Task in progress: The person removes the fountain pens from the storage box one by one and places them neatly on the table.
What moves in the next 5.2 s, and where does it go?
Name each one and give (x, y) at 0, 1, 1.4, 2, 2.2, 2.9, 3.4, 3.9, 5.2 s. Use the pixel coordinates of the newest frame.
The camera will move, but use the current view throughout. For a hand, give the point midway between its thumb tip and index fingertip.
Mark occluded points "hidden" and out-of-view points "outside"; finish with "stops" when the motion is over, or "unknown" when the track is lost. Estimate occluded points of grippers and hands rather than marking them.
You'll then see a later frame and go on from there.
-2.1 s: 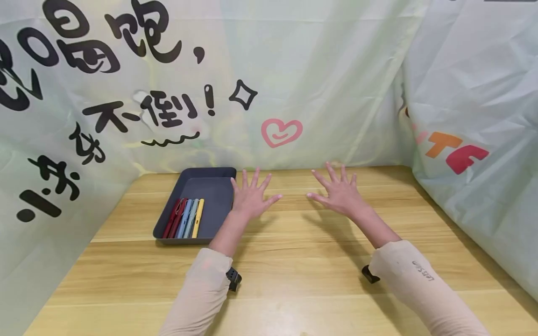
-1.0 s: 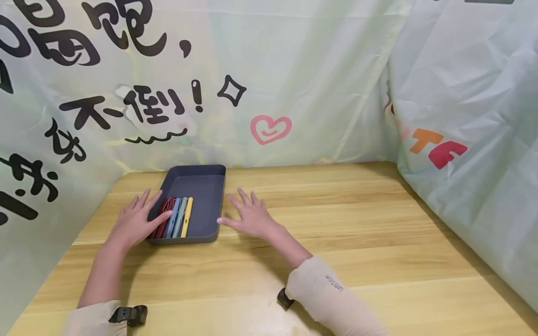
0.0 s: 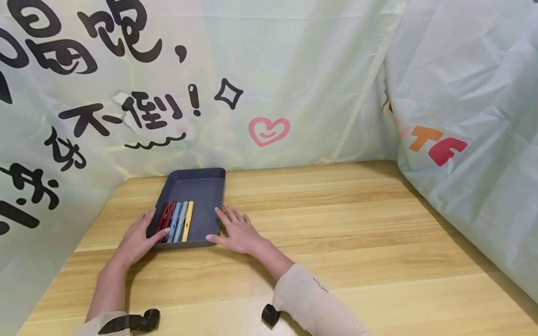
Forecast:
dark gray storage tray: (187, 207) (206, 208) (213, 209) (225, 209) (228, 209) (238, 209) (243, 208) stops
left hand: (163, 218) (185, 222) (194, 223) unknown
right hand: (215, 222) (237, 223) unknown

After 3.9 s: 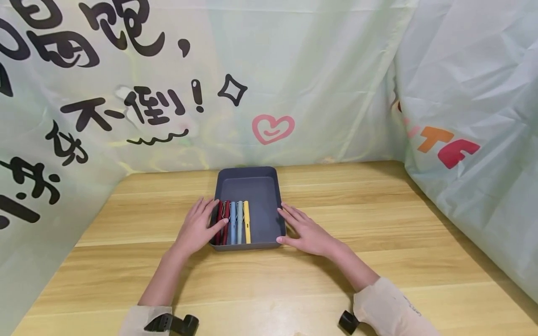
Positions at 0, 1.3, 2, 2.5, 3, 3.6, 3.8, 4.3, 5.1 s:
yellow fountain pen: (247, 221) (247, 221) (243, 219) (245, 220) (247, 218) (247, 216) (249, 214) (257, 207) (281, 199)
right hand: (283, 224) (254, 221) (248, 228) (249, 231) (253, 227) (255, 223) (256, 221) (263, 214) (286, 203)

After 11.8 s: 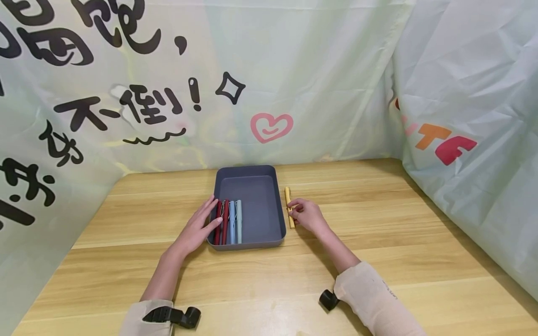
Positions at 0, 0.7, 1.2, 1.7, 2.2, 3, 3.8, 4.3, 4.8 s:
right hand: (293, 211) (293, 211) (290, 211) (293, 212) (293, 212) (292, 211) (279, 206) (260, 210) (244, 219)

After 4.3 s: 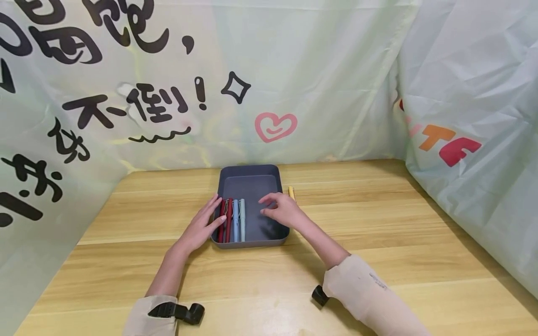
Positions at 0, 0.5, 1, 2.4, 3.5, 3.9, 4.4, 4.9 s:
gray-blue fountain pen: (243, 219) (243, 219) (242, 220) (251, 220) (253, 216) (257, 213) (268, 207) (282, 202)
right hand: (264, 209) (247, 217) (244, 221) (250, 223) (255, 219) (259, 215) (270, 209) (285, 204)

